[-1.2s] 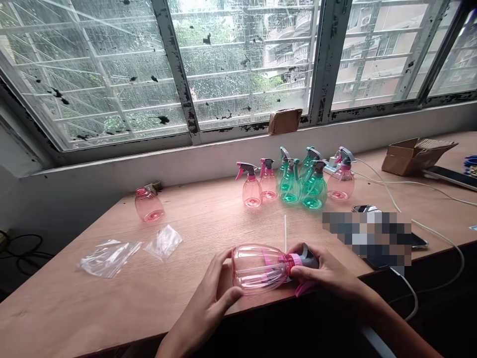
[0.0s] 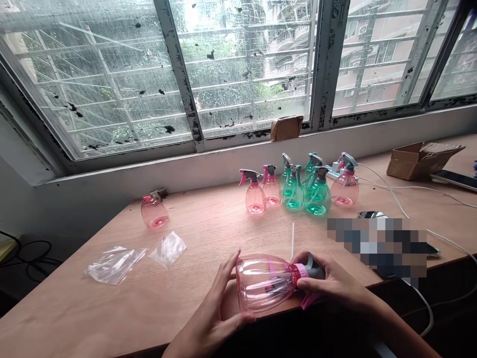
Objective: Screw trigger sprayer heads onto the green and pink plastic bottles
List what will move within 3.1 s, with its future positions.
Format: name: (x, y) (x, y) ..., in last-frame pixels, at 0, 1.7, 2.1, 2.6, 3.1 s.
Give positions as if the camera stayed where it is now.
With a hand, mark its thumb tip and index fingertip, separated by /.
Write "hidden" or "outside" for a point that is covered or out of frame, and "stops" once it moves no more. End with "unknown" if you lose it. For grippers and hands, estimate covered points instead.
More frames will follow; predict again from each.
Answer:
pink spray bottle with grey trigger head: (276, 280) (244, 300) (244, 264) (279, 223) (274, 200)
left hand: (252, 317)/(239, 254) (205, 334)/(208, 283) (181, 278)/(204, 251) (263, 306)/(260, 264) (267, 311)/(257, 259)
right hand: (296, 283)/(294, 273) (276, 277)/(265, 289) (275, 325)/(257, 264) (273, 226)/(278, 212) (268, 205)/(278, 198)

